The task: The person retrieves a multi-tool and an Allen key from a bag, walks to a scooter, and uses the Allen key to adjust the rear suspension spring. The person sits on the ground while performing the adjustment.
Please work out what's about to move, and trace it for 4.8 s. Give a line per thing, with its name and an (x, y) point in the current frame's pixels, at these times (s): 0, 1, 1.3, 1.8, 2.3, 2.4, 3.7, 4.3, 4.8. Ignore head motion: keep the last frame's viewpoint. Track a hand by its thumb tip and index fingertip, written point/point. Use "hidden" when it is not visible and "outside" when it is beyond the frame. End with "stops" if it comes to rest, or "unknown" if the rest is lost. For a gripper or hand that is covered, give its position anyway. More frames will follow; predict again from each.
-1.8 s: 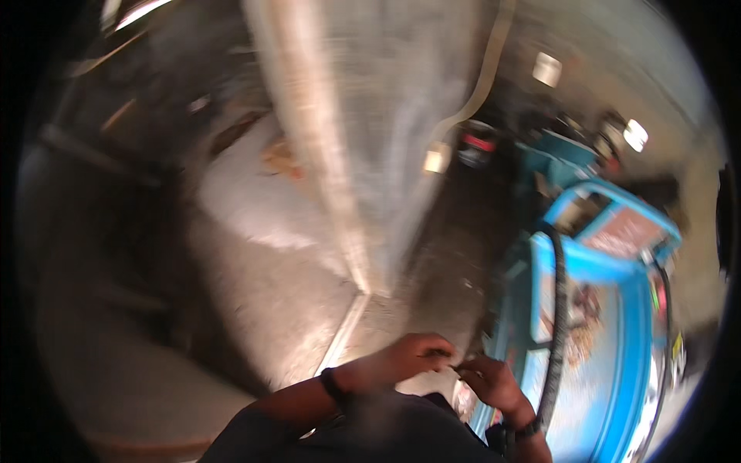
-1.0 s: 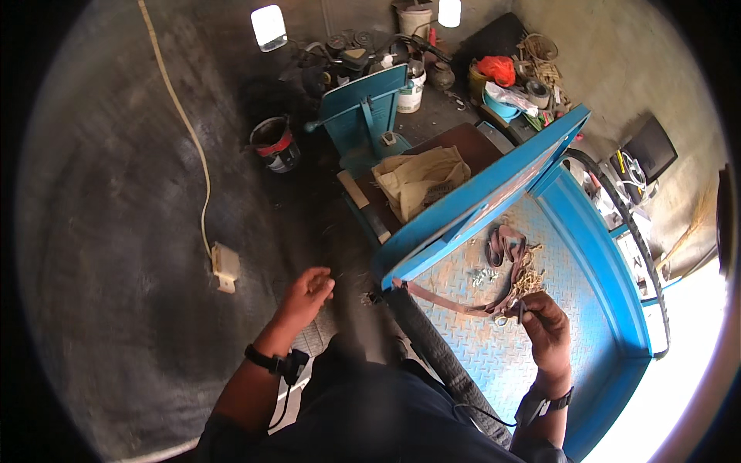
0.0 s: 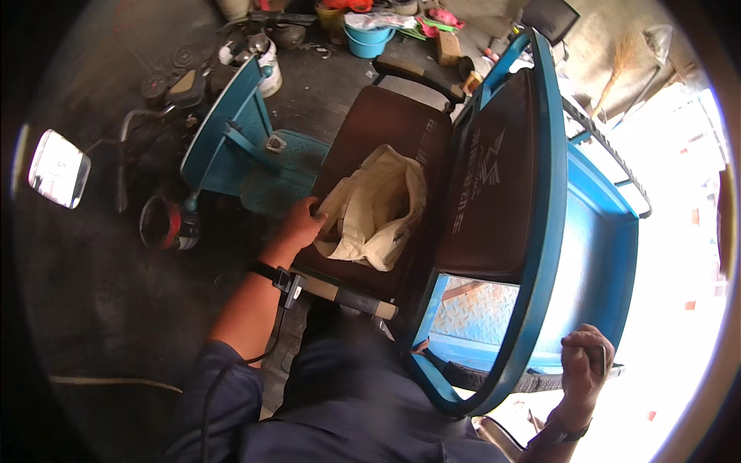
black L-shaped Allen key: (603, 361) hidden hidden hidden (454, 239) (468, 236) (619, 191) (441, 116) (447, 125)
beige canvas bag: (373, 211) (381, 207) (384, 210) (396, 217) (411, 232) (423, 234) (521, 220) (409, 132) (411, 137)
brown hinged seat cushion: (382, 174) (382, 174) (382, 174) (382, 174) (370, 163) (374, 174) (434, 140) (433, 209) (429, 221)
left hand: (325, 214)/(315, 198) (359, 224)/(363, 216) (356, 219)/(362, 213) (383, 255)/(390, 244) (322, 204)/(317, 193) (326, 211)/(322, 204) (405, 266)/(428, 237) (398, 282)/(423, 228) (382, 268)/(403, 239)
right hand: (571, 349)/(565, 345) (385, 237)/(415, 223) (396, 249)/(414, 235) (397, 227)/(411, 225) (436, 237)/(440, 226) (453, 238)/(457, 226) (570, 187)/(592, 182) (434, 118)/(446, 111) (444, 130)/(459, 124)

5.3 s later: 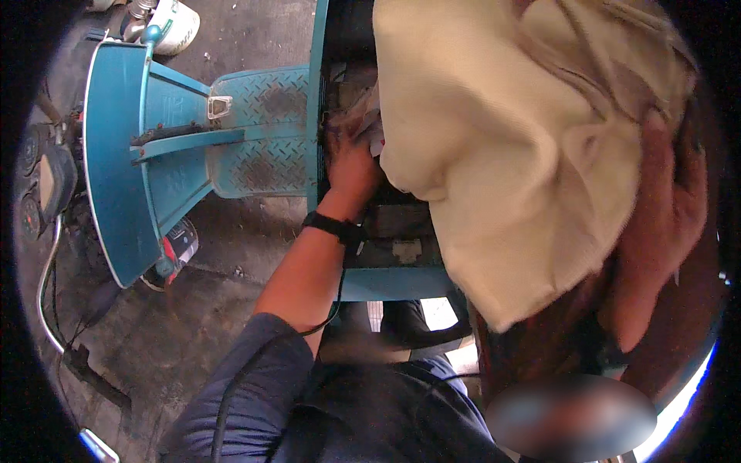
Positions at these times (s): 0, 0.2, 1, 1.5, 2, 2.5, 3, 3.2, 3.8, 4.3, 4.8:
black L-shaped Allen key: (633, 79) (643, 77) (677, 73) (666, 82) (667, 87) (688, 168) (689, 241) (690, 261) (678, 238) (665, 217) (586, 86)
beige canvas bag: (521, 139) (521, 151) (530, 137) (531, 138) (528, 139) (549, 89) (590, 128) (603, 151) (620, 177) (552, 107) (477, 58)
brown hinged seat cushion: (533, 330) (504, 341) (537, 293) (546, 282) (536, 286) (532, 308) outside (547, 5) (563, 54) outside (514, 164)
pink and white tote bag: (364, 118) (381, 111) (387, 223) (406, 269) (398, 217) (384, 76) (386, 83) stops
black folding multi-tool: hidden hidden hidden hidden hidden hidden hidden hidden hidden (373, 124) (214, 220)
left hand: (372, 156)/(366, 136) (377, 160)/(366, 144) (441, 280)/(450, 271) (452, 326)/(458, 318) (459, 247)/(460, 230) (482, 197)/(484, 173) (355, 145)/(346, 143) (359, 142)/(364, 140) (358, 137)/(370, 137) (382, 139)/(361, 130) (183, 259)/(223, 195)
right hand: (650, 116)/(656, 92) (659, 138)/(665, 115) (651, 93)/(652, 76) (646, 87)/(645, 68) (649, 92)/(646, 75) (649, 115)/(650, 102) (660, 188)/(666, 173) (656, 198)/(664, 182) (646, 205)/(657, 184) (640, 173)/(646, 145) (576, 82)/(580, 69)

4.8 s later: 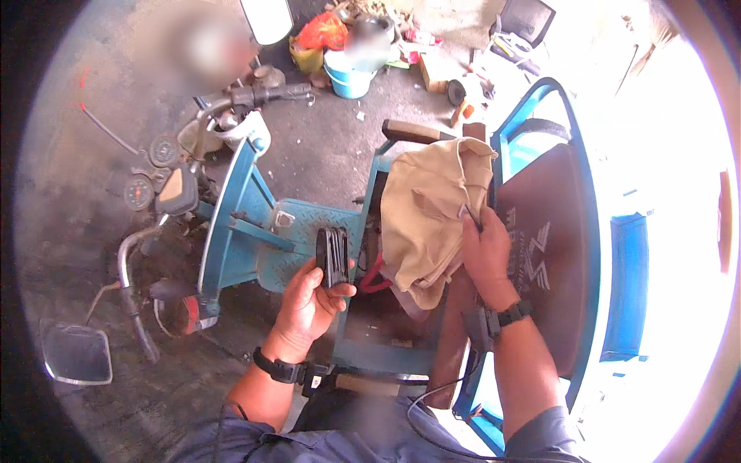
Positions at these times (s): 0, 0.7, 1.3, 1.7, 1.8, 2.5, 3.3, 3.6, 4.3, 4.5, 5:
black L-shaped Allen key: (476, 220) (560, 196) (475, 241) (678, 305) (678, 378) (587, 433) (582, 443) (609, 435) (641, 410) (648, 397) (642, 382)
beige canvas bag: (431, 218) (525, 246) (423, 307) (437, 335) (437, 335) hidden hidden hidden hidden hidden hidden
brown hinged seat cushion: (463, 272) (417, 275) (417, 275) (417, 275) (417, 275) hidden hidden hidden hidden hidden hidden
black folding multi-tool: (332, 257) (355, 285) (358, 286) (508, 317) (546, 340) (587, 362) (640, 380) (647, 396) (658, 384) (663, 371) (675, 323)
left hand: (315, 265)/(335, 252) (319, 305)/(353, 274) (329, 302)/(361, 276) (487, 338)/(509, 298) (548, 371)/(550, 298) (576, 370)/(606, 336) (639, 389)/(645, 364) (647, 403)/(649, 387) (657, 389)/(658, 380) (664, 374)/(664, 366) (675, 325)/(674, 322)
right hand: (469, 220)/(475, 213) (552, 212)/(549, 205) (469, 258)/(471, 256) (674, 314)/(656, 305) (675, 375)/(672, 360) (586, 432)/(580, 431) (583, 443)/(580, 440) (608, 437)/(609, 432) (640, 412)/(641, 407) (648, 399)/(648, 395) (643, 380)/(642, 378)

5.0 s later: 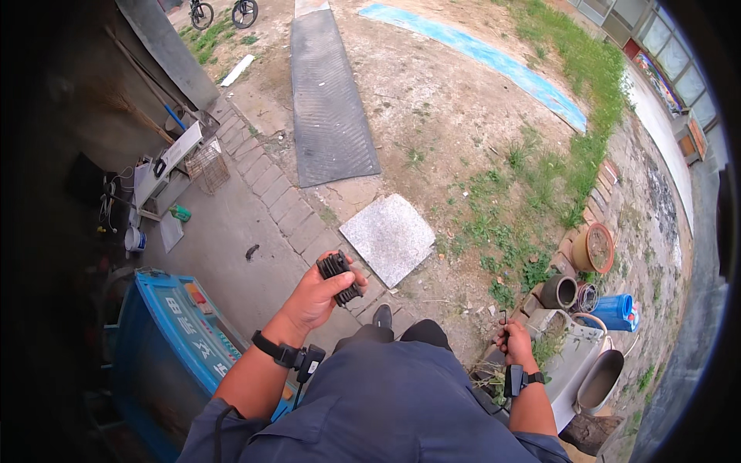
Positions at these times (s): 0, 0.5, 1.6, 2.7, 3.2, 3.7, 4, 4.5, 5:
black L-shaped Allen key: (506, 333) hidden outside outside outside outside outside outside outside
black folding multi-tool: (339, 278) (360, 102) outside outside outside outside outside outside outside
left hand: (350, 275)/(348, 261) (377, 105)/(370, 101) outside outside outside outside outside outside outside
right hand: (506, 327)/(500, 322) (500, 182)/(496, 184) outside outside outside outside outside outside outside

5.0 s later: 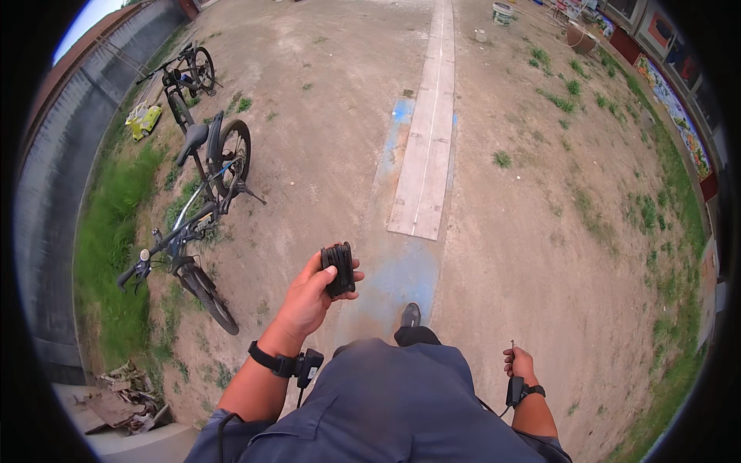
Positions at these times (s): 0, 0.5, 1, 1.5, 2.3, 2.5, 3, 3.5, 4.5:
black L-shaped Allen key: (513, 348) (506, 209) (503, 150) (475, 58) (461, 23) (456, 9) (455, 9) outside outside
black folding multi-tool: (338, 269) (368, 101) (390, 38) (392, 7) outside outside outside outside outside
left hand: (334, 266)/(345, 248) (378, 106)/(367, 98) (396, 44)/(388, 35) (395, 12)/(391, 3) outside outside outside outside outside
right hand: (515, 348)/(504, 356) (506, 208)/(502, 216) (503, 148)/(500, 153) (475, 58)/(473, 62) (461, 22)/(460, 25) (456, 8)/(455, 11) (456, 8)/(455, 10) outside outside

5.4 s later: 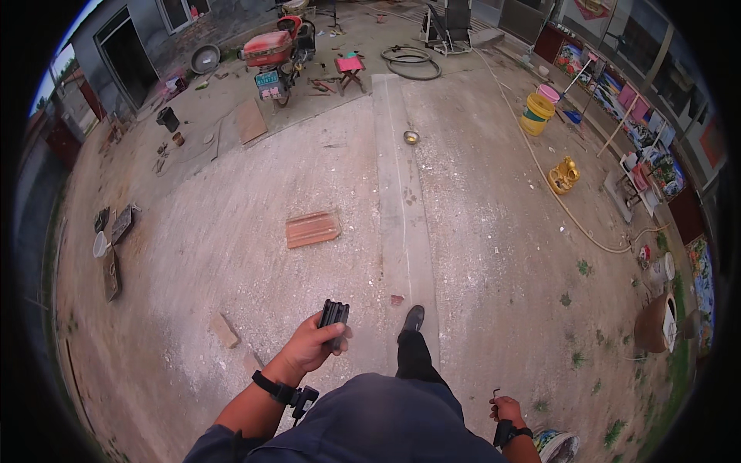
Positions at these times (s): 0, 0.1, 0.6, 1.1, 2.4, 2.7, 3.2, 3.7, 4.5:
black L-shaped Allen key: (494, 398) (499, 371) (487, 195) (477, 155) (371, 46) (352, 39) (332, 33) (309, 40) (304, 53)
black folding multi-tool: (333, 321) (336, 290) (341, 170) (343, 92) (303, 52) (300, 54) (296, 59) (301, 55) (307, 55)
left hand: (339, 327)/(340, 321) (342, 291)/(342, 288) (346, 167)/(345, 171) (347, 88)/(345, 94) (305, 50)/(304, 54) (302, 52)/(301, 56) (299, 55)/(296, 62) (303, 52)/(302, 58) (309, 51)/(308, 57)
right hand: (496, 398)/(490, 403) (502, 368)/(496, 373) (489, 196)/(487, 202) (476, 152)/(474, 158) (371, 46)/(372, 49) (352, 38)/(353, 40) (331, 32)/(334, 34) (309, 38)/(310, 41) (306, 51)/(304, 56)

